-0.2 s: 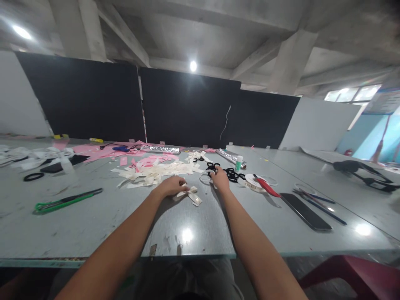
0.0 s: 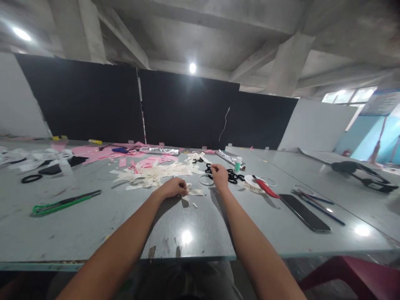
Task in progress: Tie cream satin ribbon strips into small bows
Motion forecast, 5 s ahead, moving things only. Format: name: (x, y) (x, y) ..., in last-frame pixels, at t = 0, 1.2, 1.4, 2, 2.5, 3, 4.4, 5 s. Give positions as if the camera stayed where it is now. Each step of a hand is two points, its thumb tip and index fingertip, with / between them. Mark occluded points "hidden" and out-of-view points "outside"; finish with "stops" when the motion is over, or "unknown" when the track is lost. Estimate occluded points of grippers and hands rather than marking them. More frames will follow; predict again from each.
cream ribbon bow: (191, 192) (189, 185) (189, 185) (192, 183) (192, 182) (192, 182) (188, 182) (188, 182)
left hand: (187, 192)/(186, 190) (190, 179)/(190, 178) (190, 179)/(191, 177) (191, 177)/(192, 175) (192, 177)/(194, 175) (191, 178)/(191, 177) (190, 178)/(186, 185) (190, 178)/(186, 185)
right hand: (212, 169)/(210, 166) (193, 179)/(189, 176) (193, 179)/(191, 175) (194, 177)/(194, 174) (194, 177)/(195, 175) (196, 174)/(198, 171) (192, 179)/(192, 181) (191, 180)/(192, 183)

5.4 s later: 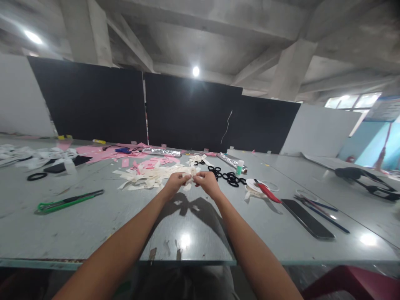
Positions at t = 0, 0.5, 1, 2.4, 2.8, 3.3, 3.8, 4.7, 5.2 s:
left hand: (191, 175)/(188, 182) (191, 176)/(185, 183) (191, 176)/(188, 182) (192, 177)/(190, 182) (191, 176)/(190, 181) (191, 177)/(189, 182) (189, 175)/(189, 173) stops

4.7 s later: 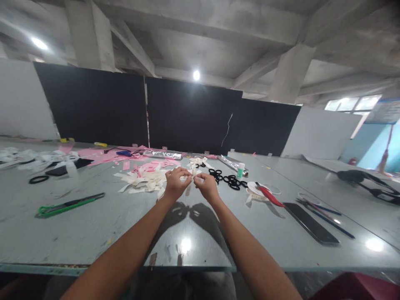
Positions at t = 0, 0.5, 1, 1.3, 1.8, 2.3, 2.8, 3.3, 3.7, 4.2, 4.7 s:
cream ribbon bow: (191, 178) (192, 179) (191, 180) (191, 179) (191, 180) (191, 181) (192, 181) (193, 196) (187, 209) stops
left hand: (190, 176)/(191, 177) (191, 174)/(192, 175) (192, 175)/(194, 177) (193, 176)/(193, 176) (193, 177)/(191, 175) (193, 177)/(192, 176) (193, 177)/(192, 176) (193, 192)/(191, 192) (188, 206)/(184, 205) (187, 208)/(183, 208) (186, 208)/(183, 208)
right hand: (195, 178)/(194, 181) (195, 176)/(193, 178) (193, 176)/(194, 179) (195, 177)/(194, 178) (193, 177)/(193, 178) (193, 177)/(194, 180) (193, 177)/(195, 181) (196, 192)/(196, 196) (189, 207)/(190, 212) (189, 209)/(189, 215) (191, 211)/(189, 216)

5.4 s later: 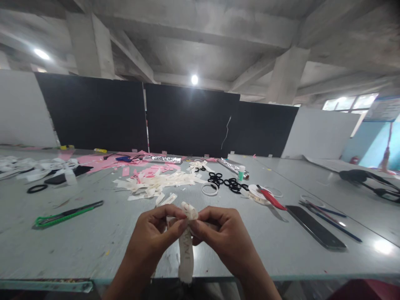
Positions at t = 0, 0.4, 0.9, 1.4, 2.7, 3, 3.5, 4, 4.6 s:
cream ribbon bow: (188, 222) (188, 221) (190, 220) (193, 216) (192, 215) (191, 223) (192, 225) stops
left hand: (189, 219)/(183, 220) (190, 218)/(184, 221) (190, 217)/(185, 219) (188, 219)/(190, 217) (187, 219)/(189, 223) (187, 227)/(193, 225) (186, 235)/(194, 227) (188, 232)/(194, 229) (187, 231)/(190, 229)
right hand: (189, 224)/(189, 228) (190, 222)/(190, 230) (194, 225)/(191, 227) (199, 221)/(193, 221) (194, 219)/(194, 226) (196, 226)/(192, 229) (195, 231)/(192, 233) (195, 234)/(193, 236) (198, 232)/(195, 234)

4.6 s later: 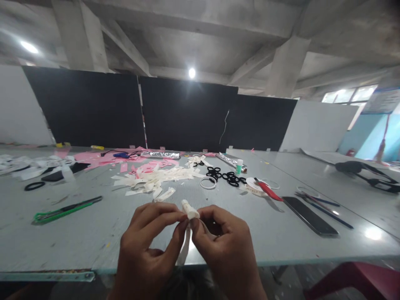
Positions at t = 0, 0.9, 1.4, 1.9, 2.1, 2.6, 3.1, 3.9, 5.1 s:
cream ribbon bow: (189, 217) (187, 214) (189, 217) (189, 212) (192, 204) (193, 175) hidden hidden hidden
cream ribbon bow: (164, 194) (164, 194) (164, 194) (164, 194) (164, 194) (169, 192) (191, 188) (195, 197) (191, 194)
left hand: (184, 221)/(186, 219) (182, 213)/(184, 221) (184, 215)/(187, 222) (171, 203)/(174, 207) (161, 199)/(162, 200) (173, 199)/(167, 205) (193, 180)/(190, 184) (193, 194)/(190, 193) (192, 193)/(192, 185)
right hand: (194, 222)/(191, 224) (191, 217)/(188, 221) (190, 217)/(186, 221) (195, 212)/(189, 219) (198, 204)/(193, 203) (196, 176)/(194, 171) (197, 180)/(197, 184) (216, 180)/(215, 179) (195, 187)/(195, 188)

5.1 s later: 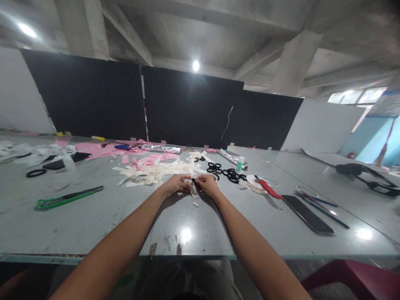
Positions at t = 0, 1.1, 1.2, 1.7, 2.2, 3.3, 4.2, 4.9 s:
cream ribbon bow: (192, 188) (191, 186) (191, 186) (189, 184) (193, 177) (192, 184) stops
black hair tie: (196, 183) (193, 184) (193, 184) (194, 180) (204, 175) (198, 187) (195, 182) (191, 181)
left hand: (193, 187)/(192, 179) (193, 181)/(192, 183) (193, 181)/(191, 183) (191, 177)/(190, 175) (190, 173)/(192, 172) (196, 177)/(190, 183) (197, 182)/(194, 181) (192, 176)/(188, 178)
right hand: (195, 182)/(195, 182) (196, 183)/(194, 182) (196, 183)/(194, 182) (190, 185)/(190, 178) (198, 175)/(198, 174) (196, 177)/(199, 182) stops

